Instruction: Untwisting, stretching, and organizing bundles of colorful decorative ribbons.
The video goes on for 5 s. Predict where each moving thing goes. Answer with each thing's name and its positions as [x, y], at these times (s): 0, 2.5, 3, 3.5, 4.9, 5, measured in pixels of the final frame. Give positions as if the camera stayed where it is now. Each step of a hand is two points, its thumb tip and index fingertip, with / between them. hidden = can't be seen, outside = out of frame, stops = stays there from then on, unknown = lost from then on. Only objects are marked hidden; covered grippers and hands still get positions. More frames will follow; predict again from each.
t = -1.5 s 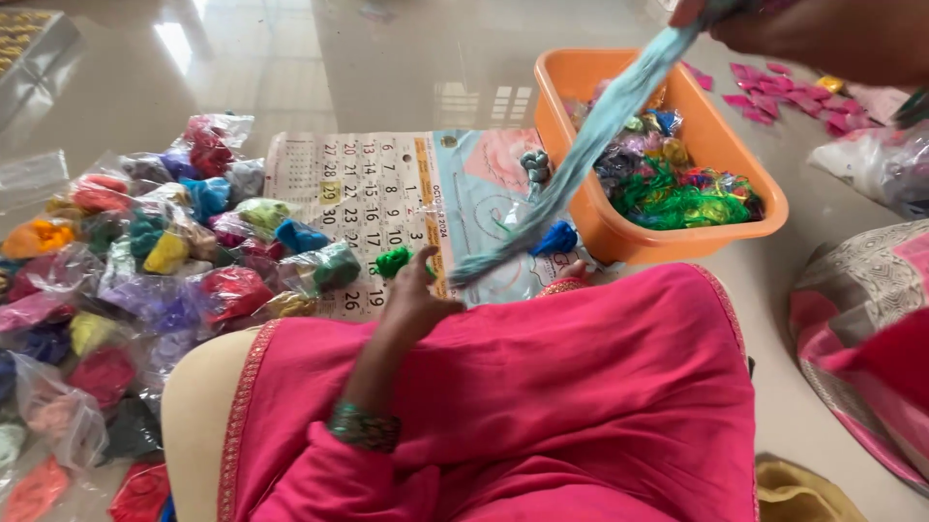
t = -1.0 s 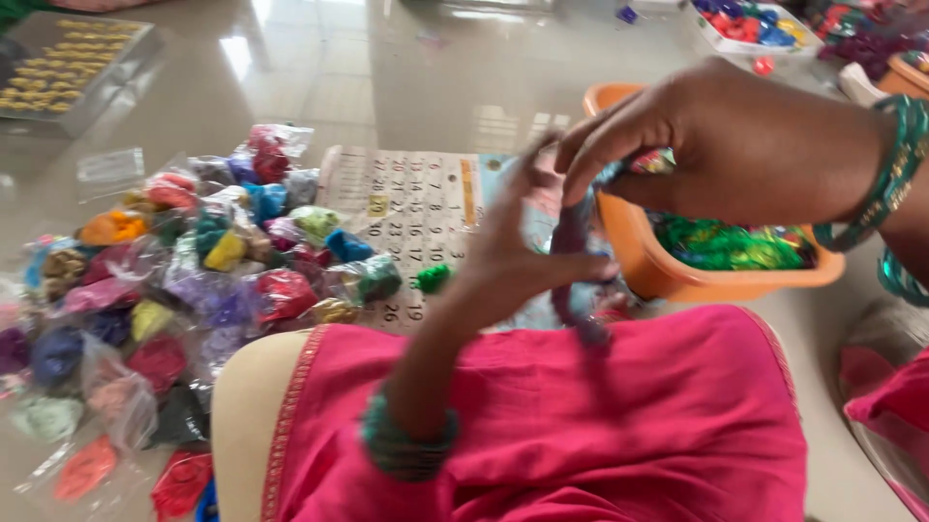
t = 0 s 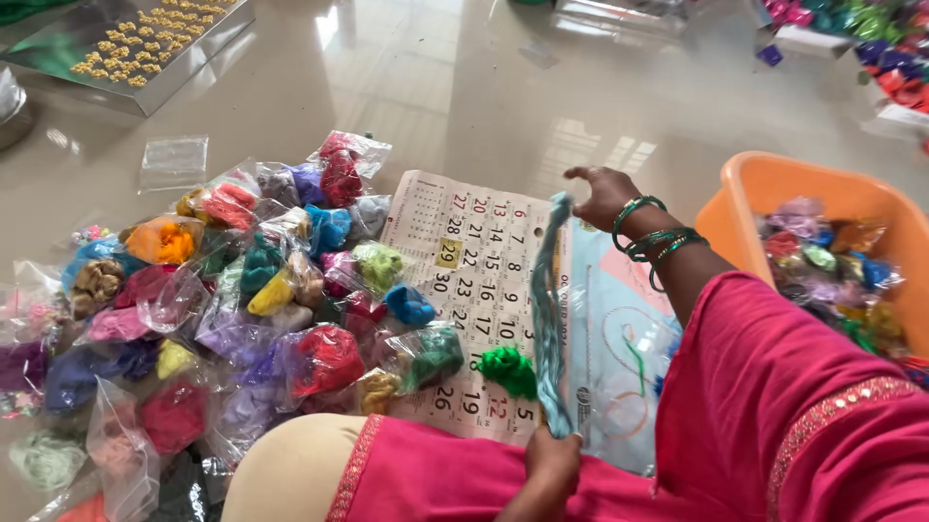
long pale blue thread skein: [546, 312] [563, 301] stops
right hand: [579, 217]/[567, 191] [727, 414]/[718, 411] [730, 410]/[718, 406] [730, 409]/[720, 404] [742, 413]/[732, 407] [743, 417]/[734, 411]

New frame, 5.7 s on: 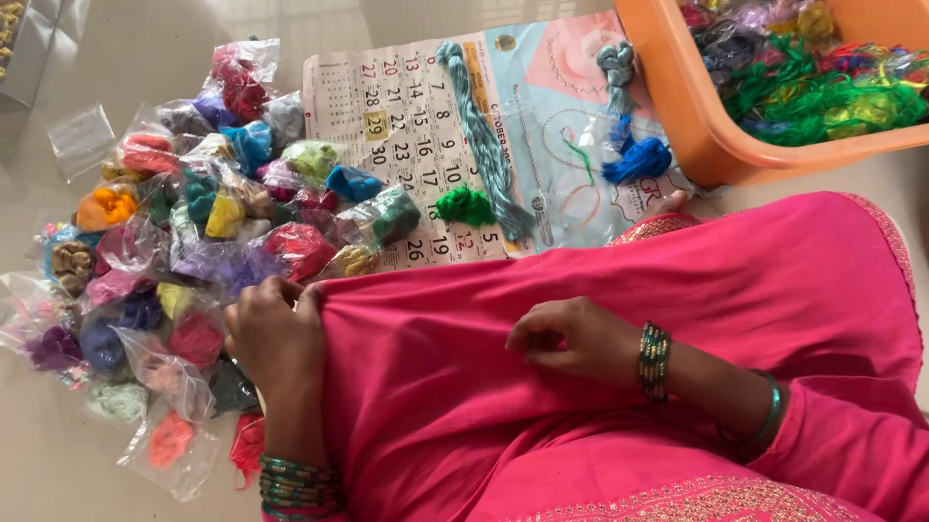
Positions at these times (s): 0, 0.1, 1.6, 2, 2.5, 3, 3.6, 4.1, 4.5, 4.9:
left hand: [316, 285]/[295, 298] [301, 286]/[279, 301] [290, 291]/[275, 311] [293, 292]/[277, 310] [293, 292]/[279, 311] [297, 296]/[279, 308] [300, 294]/[275, 299] [305, 297]/[280, 303] [274, 305]/[252, 320] [398, 161]/[388, 175]
right hand: [532, 360]/[515, 348] [525, 361]/[508, 345] [504, 329]/[501, 333] [521, 312]/[508, 317] [504, 341]/[502, 317] [517, 316]/[512, 312] [566, 255]/[554, 253] [519, 233]/[498, 233] [548, 214]/[525, 216] [551, 80]/[538, 104]

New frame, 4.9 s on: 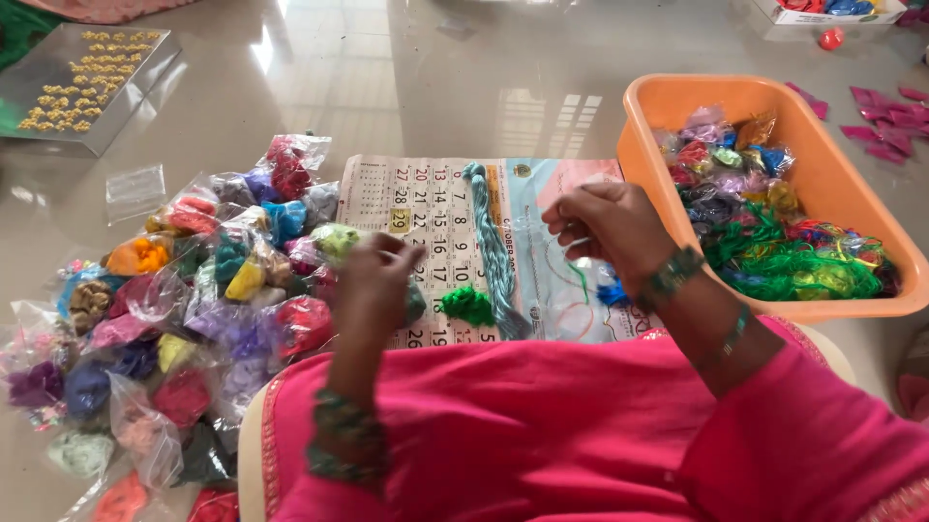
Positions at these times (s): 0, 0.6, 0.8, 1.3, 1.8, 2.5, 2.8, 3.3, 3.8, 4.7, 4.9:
bright green thread skein: [467, 304] [467, 304] [469, 298] [468, 327] [481, 287] [478, 270] [479, 265] [476, 266] [480, 298] [466, 271] [468, 278]
left hand: [417, 248]/[404, 257] [441, 269]/[434, 273] [453, 290]/[444, 283] [458, 336]/[453, 296] [471, 300]/[469, 294] [456, 258]/[459, 260] [454, 254]/[455, 251] [453, 252]/[446, 238] [444, 252]/[442, 237] [466, 260]/[457, 235] [473, 266]/[462, 238]
right hand: [568, 201]/[555, 219] [497, 337]/[477, 320] [492, 327]/[472, 308] [485, 344]/[469, 324] [501, 267]/[492, 269] [497, 271]/[479, 264] [499, 263]/[481, 254] [500, 263]/[484, 261] [499, 310]/[495, 328] [481, 279]/[472, 241] [474, 281]/[459, 250]

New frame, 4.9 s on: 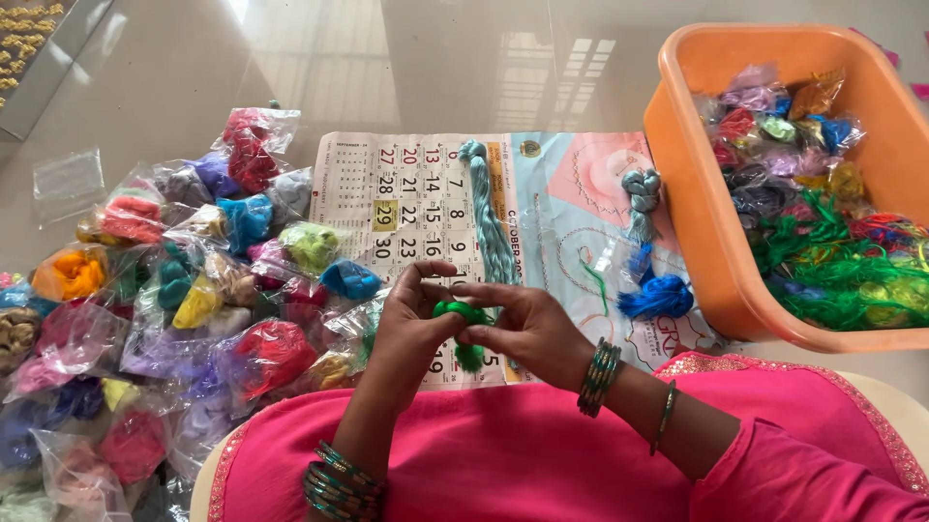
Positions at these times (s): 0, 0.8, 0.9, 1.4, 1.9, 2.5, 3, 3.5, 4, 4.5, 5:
bright green thread skein: [462, 320] [479, 309] [473, 312] [468, 318] [477, 297] [473, 312] [471, 301] [481, 302] [484, 311] [463, 301] [472, 308]
left hand: [467, 311]/[454, 273] [471, 315]/[472, 292] [472, 313]/[471, 292] [467, 297]/[475, 309] [473, 304]/[473, 303] [457, 290]/[471, 311] [461, 294]/[477, 301] [445, 284]/[451, 282] [454, 292]/[464, 291] [449, 291]/[462, 289] [458, 300]/[438, 305]
right hand: [468, 334]/[449, 292] [504, 286]/[498, 283] [505, 286]/[500, 282] [493, 306]/[494, 303] [510, 280]/[504, 269] [489, 293]/[481, 286] [483, 319]/[470, 275] [501, 287]/[482, 275] [494, 288]/[476, 279] [484, 305]/[481, 287] [479, 320]/[475, 299]

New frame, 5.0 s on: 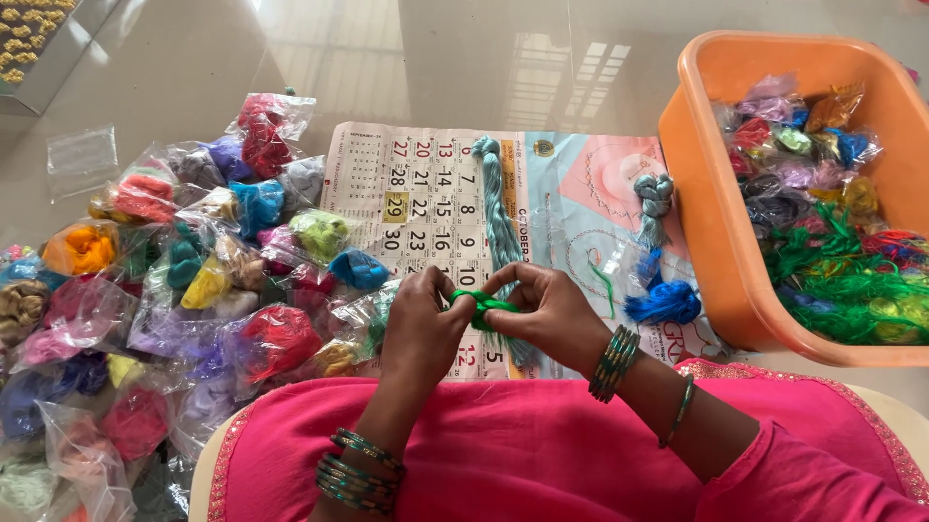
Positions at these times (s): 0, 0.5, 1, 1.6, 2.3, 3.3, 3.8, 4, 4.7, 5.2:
bright green thread skein: [480, 304] [485, 293] [458, 292] [455, 289] [494, 304] [540, 289] [489, 324] [525, 297] [540, 302] [539, 286]
left hand: [466, 296]/[446, 300] [462, 297]/[470, 296] [441, 269]/[450, 272] [459, 275]/[470, 250] [451, 271]/[481, 277] [481, 323]/[493, 327] [493, 344]/[503, 344] [490, 339]/[491, 344] [461, 315]/[466, 323] [425, 314]/[431, 313]
right hand: [488, 317]/[484, 296] [513, 286]/[505, 275] [493, 310]/[488, 295] [503, 283]/[490, 266] [551, 250]/[532, 254] [691, 190]/[673, 181] [505, 367]/[483, 324] [548, 296]/[539, 295] [621, 268]/[616, 274] [664, 241]/[649, 241]

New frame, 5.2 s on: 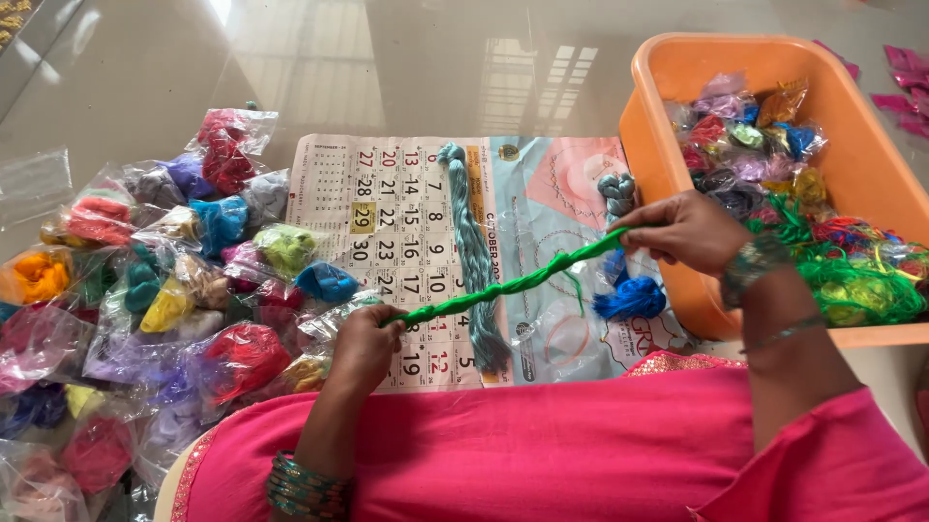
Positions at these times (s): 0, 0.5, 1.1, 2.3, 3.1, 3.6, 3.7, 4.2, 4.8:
bright green thread skein: [511, 286] [503, 280] [497, 301] [473, 301] [453, 335] [444, 331] [445, 331] [451, 321] [452, 357]
left hand: [401, 320]/[407, 319] [399, 315]/[402, 300] [403, 300]/[417, 299] [425, 293]/[429, 279] [442, 303]/[438, 299] [446, 312]/[441, 307] [448, 317]/[444, 310] [441, 299]/[445, 301] [454, 315]/[447, 319]
right hand: [629, 236]/[615, 237] [618, 221]/[609, 221] [597, 272]/[575, 259] [473, 303]/[461, 312] [469, 302]/[456, 288] [458, 327]/[453, 302] [459, 330]/[457, 305] [467, 302]/[457, 301] [461, 334]/[458, 313]

